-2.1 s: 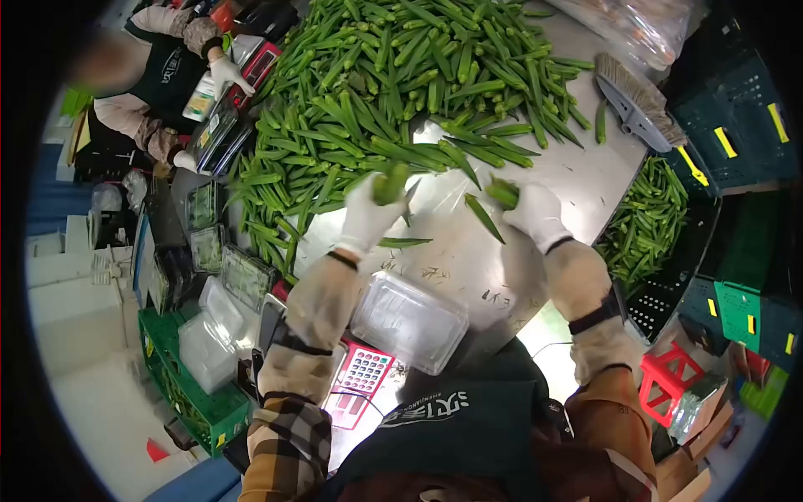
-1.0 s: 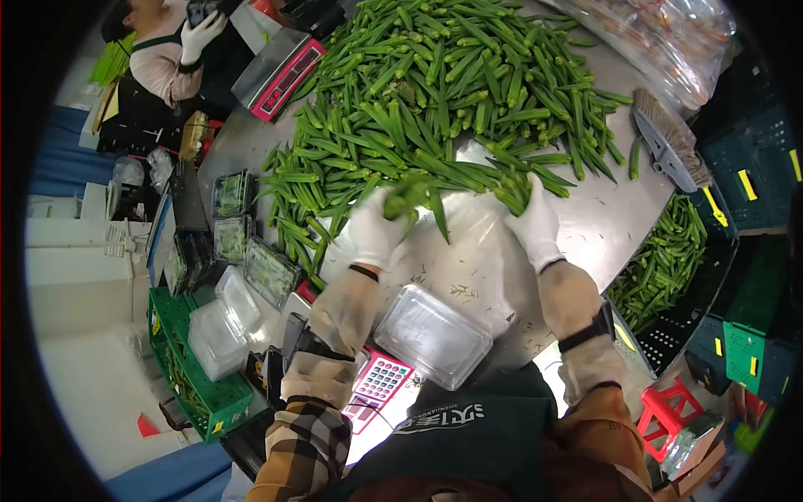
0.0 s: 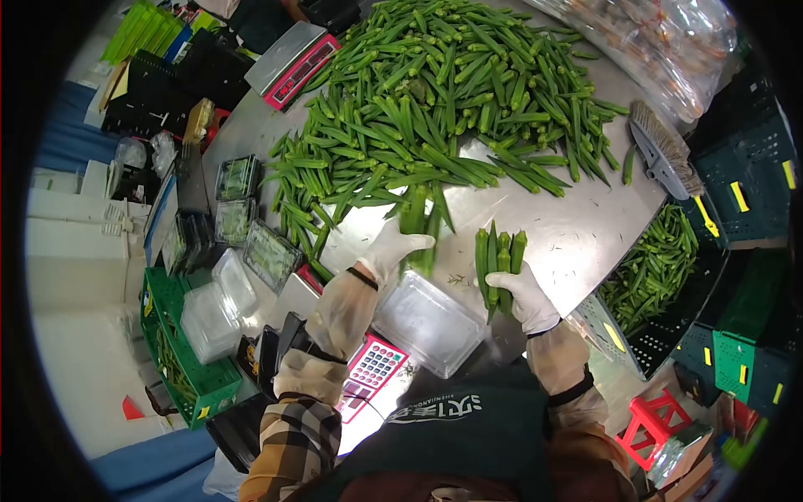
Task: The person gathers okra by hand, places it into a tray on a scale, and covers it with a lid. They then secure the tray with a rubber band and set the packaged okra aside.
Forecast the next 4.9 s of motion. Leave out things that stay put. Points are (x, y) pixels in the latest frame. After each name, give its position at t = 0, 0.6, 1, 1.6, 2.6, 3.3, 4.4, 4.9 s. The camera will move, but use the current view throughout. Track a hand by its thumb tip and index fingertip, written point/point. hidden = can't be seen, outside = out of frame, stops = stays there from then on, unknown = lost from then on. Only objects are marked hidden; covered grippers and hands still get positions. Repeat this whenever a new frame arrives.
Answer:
bunch of green okra: (499, 266) (428, 299) (289, 362) (281, 371) stops
black plastic tray: (291, 334) (291, 334) (291, 334) (291, 334) (298, 351) (293, 358) stops
single okra pod: hidden hidden hidden hidden hidden (443, 340) (485, 253) (485, 253)
left hand: (433, 238)/(432, 219) (406, 304)/(411, 275) (268, 384)/(259, 342) (223, 411)/(220, 394) (282, 398)/(263, 385) (253, 427)/(248, 420) (249, 370)/(239, 361) (261, 386)/(254, 377)
right hand: (490, 279)/(486, 261) (431, 299)/(423, 285) (281, 377)/(285, 363) (442, 336)/(433, 327) (306, 411)/(299, 406) (406, 307)/(404, 302) (359, 292)/(362, 286) (420, 361)/(421, 353)

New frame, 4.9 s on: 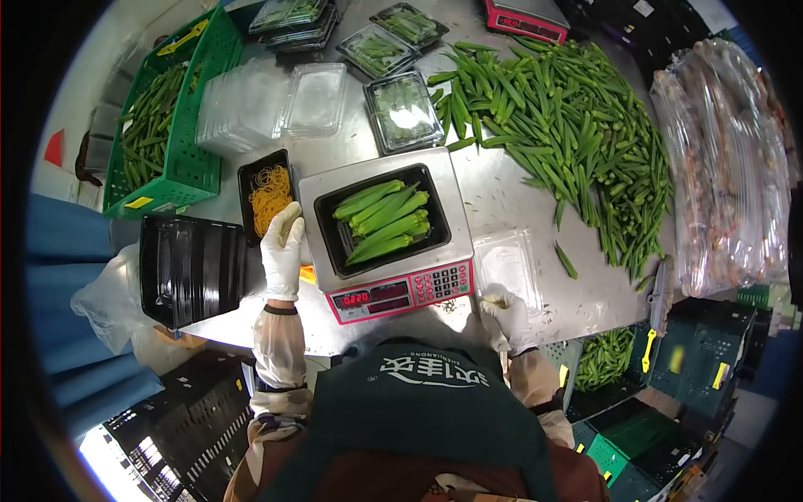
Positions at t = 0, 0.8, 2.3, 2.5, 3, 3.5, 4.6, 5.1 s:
bunch of green okra: (383, 221) (383, 221) (383, 221) (383, 221) (383, 221) (378, 224) (303, 283) (241, 316)
black plastic tray: (383, 221) (383, 221) (383, 221) (383, 221) (383, 221) (382, 223) (312, 282) (251, 312)
clear plastic lid: (507, 272) (526, 284) (382, 209) (383, 219) (382, 221) (383, 218) (313, 279) (244, 316)
left hand: (300, 222)/(294, 206) (280, 255)/(271, 236) (325, 198)/(316, 181) (320, 210)/(315, 192) (316, 221)/(300, 204) (333, 281)/(334, 277) (291, 316)/(298, 291) (233, 341)/(234, 307)
right hand: (483, 305)/(485, 299) (515, 298)/(519, 300) (421, 169)/(418, 152) (422, 173)/(416, 158) (430, 180)/(431, 160) (455, 231)/(451, 229) (277, 209)/(277, 205) (276, 217)/(280, 217)

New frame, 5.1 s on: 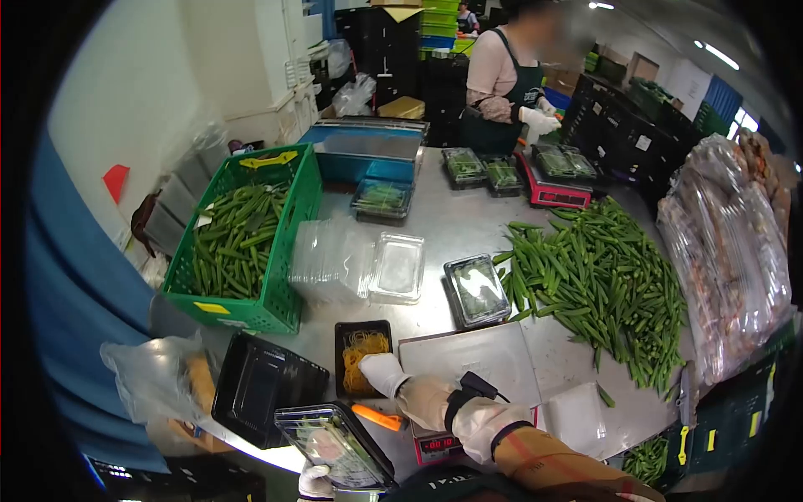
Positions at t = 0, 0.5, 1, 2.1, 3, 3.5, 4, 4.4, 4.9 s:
bunch of green okra: (333, 449) (337, 433) (331, 432) (333, 414) (403, 441) (479, 442) (478, 448) (421, 354) (471, 239)
black plastic tray: (339, 447) (343, 433) (338, 432) (338, 414) (406, 440) (478, 441) (477, 448) (420, 353) (471, 239)
clear plastic lid: (331, 449) (335, 428) (329, 423) (332, 407) (390, 427) (468, 433) (468, 442) (416, 349) (469, 236)
yellow rubber band: hidden hidden hidden (355, 367) (494, 400) (584, 406) hidden hidden hidden
left hand: (321, 469)/(319, 440) (327, 442)/(329, 420) (328, 435)/(332, 415) (324, 439)/(333, 426) (407, 485)/(418, 449) (501, 470)/(498, 456) (482, 472)/(486, 451) (440, 387)/(443, 374) (495, 271)/(472, 270)
right hand: (366, 369)/(369, 369) (365, 359)/(367, 360) (357, 355)/(357, 353) (357, 374)/(358, 370) (501, 386)/(496, 401) (578, 417)/(552, 404) outside (608, 423)/(596, 414) (584, 401)/(573, 394)

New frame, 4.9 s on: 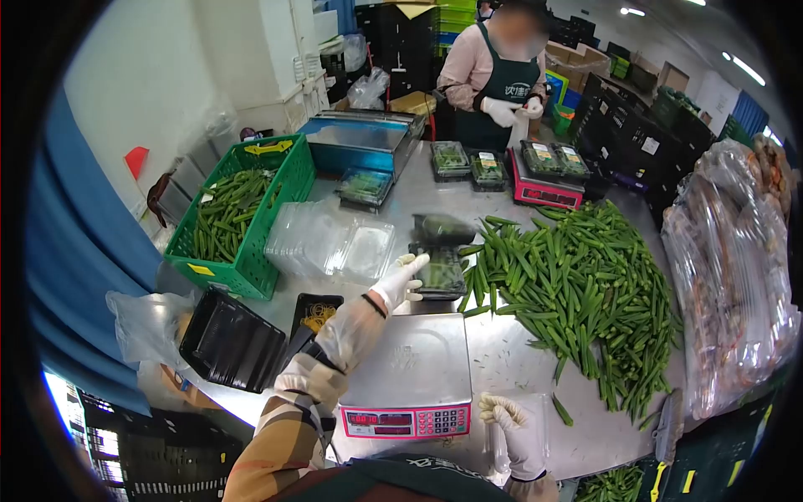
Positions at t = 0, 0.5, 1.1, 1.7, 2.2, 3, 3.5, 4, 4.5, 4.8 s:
bunch of green okra: (443, 230) (462, 203) stops
black plastic tray: (443, 230) (461, 203) stops
clear plastic lid: (443, 227) (463, 201) stops
black plastic tray: (232, 340) (235, 341) (206, 292) (397, 370) (388, 353) stops
left hand: (426, 257)/(416, 255) (213, 342)/(214, 342) (218, 343)/(214, 337) (459, 381)/(464, 363) (544, 318)/(546, 302) (509, 363)/(532, 342) (558, 344)/(566, 337) (567, 336)/(565, 332) (550, 319)/(545, 310) (557, 337)/(552, 317)
right hand: (495, 407)/(488, 397) (467, 412)/(458, 401) (478, 443)/(469, 431) (545, 432)/(549, 423) (580, 367)/(588, 354) (589, 398)/(611, 375) (554, 365)/(559, 353) (601, 381)/(609, 370) (601, 369)/(603, 361) (608, 379)/(602, 369)

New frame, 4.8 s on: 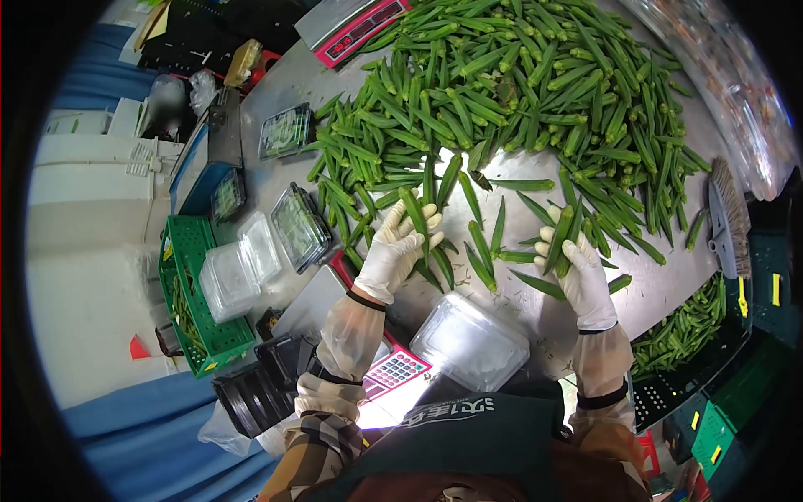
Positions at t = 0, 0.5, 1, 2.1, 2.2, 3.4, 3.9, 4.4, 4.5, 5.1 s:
bunch of green okra: (562, 238) (555, 261) (547, 285) (464, 271) (464, 272) (622, 288) (577, 268) (585, 272) (604, 243) (600, 278)
left hand: (423, 232)/(414, 194) (429, 250)/(424, 213) (496, 258)/(485, 215) (446, 262)/(426, 251) (430, 254)/(421, 242) (517, 260)/(522, 249) (502, 229)/(498, 201) (531, 231)/(527, 207) (540, 230)/(548, 213) (548, 242)/(551, 226)
right hand: (565, 243)/(555, 217) (548, 273)/(542, 245) (533, 287)/(529, 277) (479, 278)/(481, 272) (485, 276)/(485, 273) (620, 297)/(626, 279) (579, 280)/(588, 260) (578, 283)/(593, 262) (594, 259)/(611, 240) (590, 279)/(591, 266)

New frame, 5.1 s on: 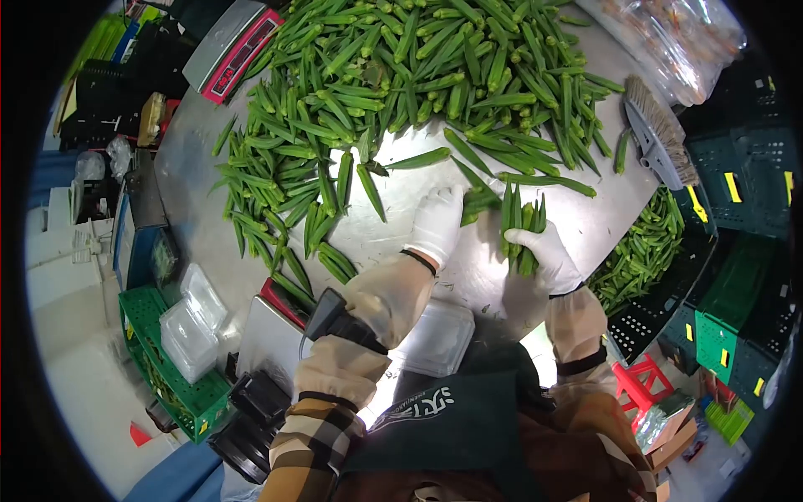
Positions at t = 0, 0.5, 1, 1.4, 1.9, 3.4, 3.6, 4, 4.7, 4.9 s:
black plastic tray: (260, 398) (260, 398) (260, 398) (260, 398) (260, 398) (260, 398) (260, 398) (265, 395) (276, 392) (276, 392)
bunch of green okra: (522, 230) (456, 265) (426, 302) (372, 310) (363, 319) (277, 416) (256, 416) (265, 395) (277, 392) (277, 392)
left hand: (458, 210)/(455, 192) (408, 260)/(451, 252) (415, 334)/(415, 307) (368, 326)/(378, 309) (344, 356)/(351, 324) (236, 445)/(239, 430) (228, 449)/(227, 431) (238, 437)/(245, 412) (236, 473)/(232, 456) (234, 442)/(229, 427)
right hand: (509, 234)/(508, 220) (477, 269)/(456, 259) (420, 338)/(420, 310) (415, 311)/(421, 266) (463, 219)/(465, 190) (261, 437)/(257, 426) (234, 435)/(233, 427) (249, 411)/(245, 395) (304, 369)/(298, 355) (302, 391)/(295, 377)

